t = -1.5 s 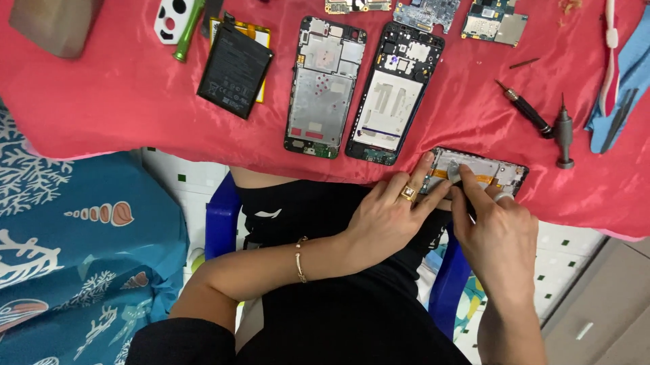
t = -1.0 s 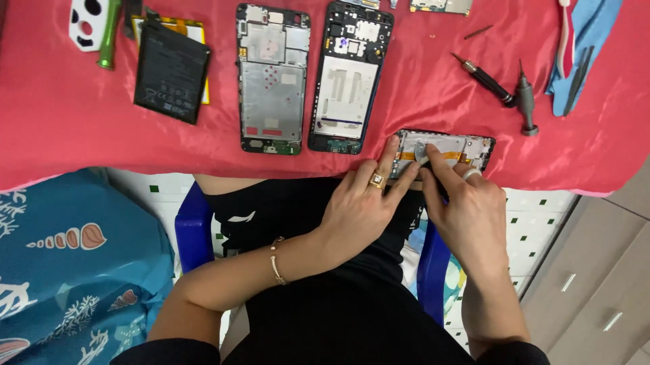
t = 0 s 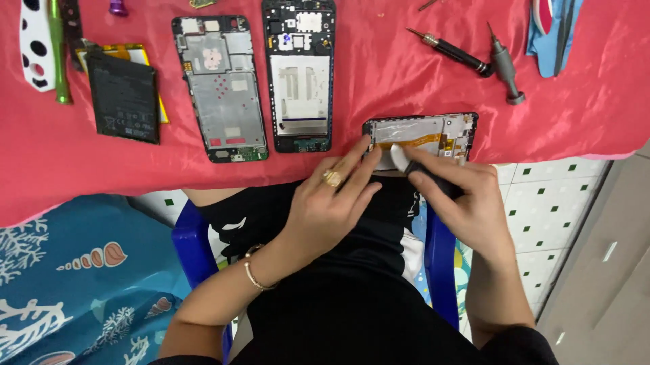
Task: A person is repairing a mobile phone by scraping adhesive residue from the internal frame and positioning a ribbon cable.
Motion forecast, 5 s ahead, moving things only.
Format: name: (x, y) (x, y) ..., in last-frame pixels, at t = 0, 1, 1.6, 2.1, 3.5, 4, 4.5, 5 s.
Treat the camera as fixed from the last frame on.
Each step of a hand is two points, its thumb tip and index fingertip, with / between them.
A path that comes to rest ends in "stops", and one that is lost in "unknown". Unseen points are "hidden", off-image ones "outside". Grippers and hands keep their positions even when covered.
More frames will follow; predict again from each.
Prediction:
black-handled metal scraper blade: (418, 169) (445, 191) (445, 161) (420, 151) (411, 153) (418, 153) (411, 153) (421, 152)
phone frame with orange ribbon cable: (420, 143) (436, 159) (434, 147) (424, 143) stops
left hand: (379, 181)/(377, 152) outside (400, 157)/(398, 136) (391, 168)/(395, 144) (370, 162)/(400, 143) (379, 162)/(411, 144) (371, 162)/(402, 143) (377, 159)/(411, 143)
right hand: (412, 176)/(407, 148) (444, 197)/(431, 171) (441, 164)/(448, 135) (417, 153)/(424, 126) (411, 156)/(415, 130) (422, 153)/(425, 129) (409, 155)/(416, 128) (426, 149)/(426, 127)

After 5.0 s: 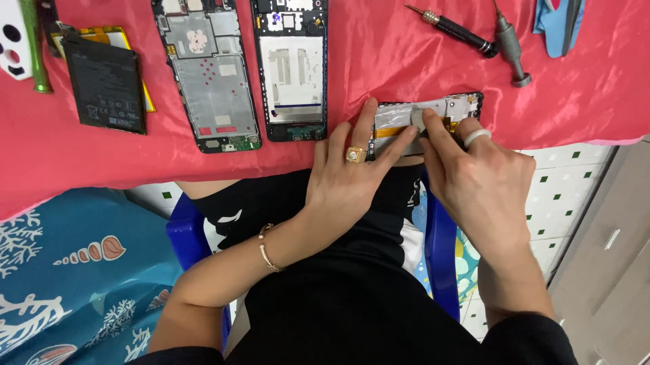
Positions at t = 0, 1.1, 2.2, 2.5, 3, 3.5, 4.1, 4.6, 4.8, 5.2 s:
black-handled metal scraper blade: (425, 136) (440, 158) (455, 157) (453, 157) (454, 150) (430, 140) (446, 135) (426, 137) stops
phone frame with orange ribbon cable: (426, 126) (437, 125) (446, 134) (442, 135) (443, 135) (431, 128) (423, 129) stops
left hand: (378, 144)/(413, 126) (397, 123)/(411, 114) (403, 110)/(401, 117) (406, 110)/(398, 110) (395, 133)/(385, 127) (384, 162)/(402, 145) (384, 160)/(410, 134) (382, 156)/(388, 122) (384, 155)/(379, 119) (383, 156)/(377, 118)
right hand: (429, 133)/(430, 109) (439, 169)/(433, 138) (452, 162)/(448, 138) (449, 163)/(446, 139) (447, 155)/(450, 129) (432, 143)/(425, 125) (444, 136)/(438, 115) (425, 140)/(417, 122) stops

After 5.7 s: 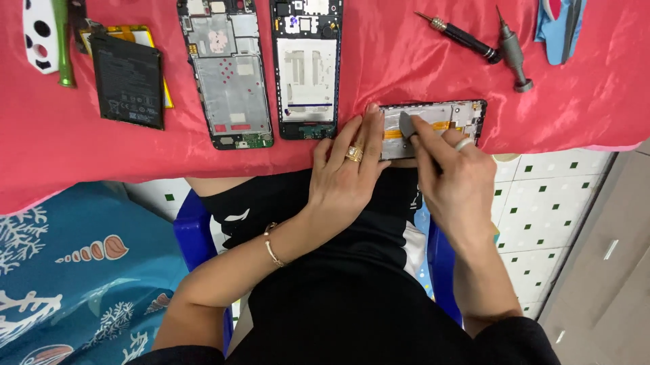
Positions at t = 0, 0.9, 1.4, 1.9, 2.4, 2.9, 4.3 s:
black-handled metal scraper blade: (415, 139) (416, 139) (409, 142) (414, 139) (408, 131) (421, 136) (401, 135)
left hand: (389, 157)/(382, 116) (391, 160)/(381, 119) (391, 162)/(384, 122) (391, 160)/(401, 134) (390, 157)/(399, 133) (393, 160)/(399, 132) (391, 155)/(388, 130)
right hand: (414, 139)/(410, 122) (420, 141)/(415, 126) (416, 141)/(411, 126) (421, 143)/(417, 120) (408, 137)/(402, 113) (417, 136)/(417, 112) (402, 136)/(399, 111)

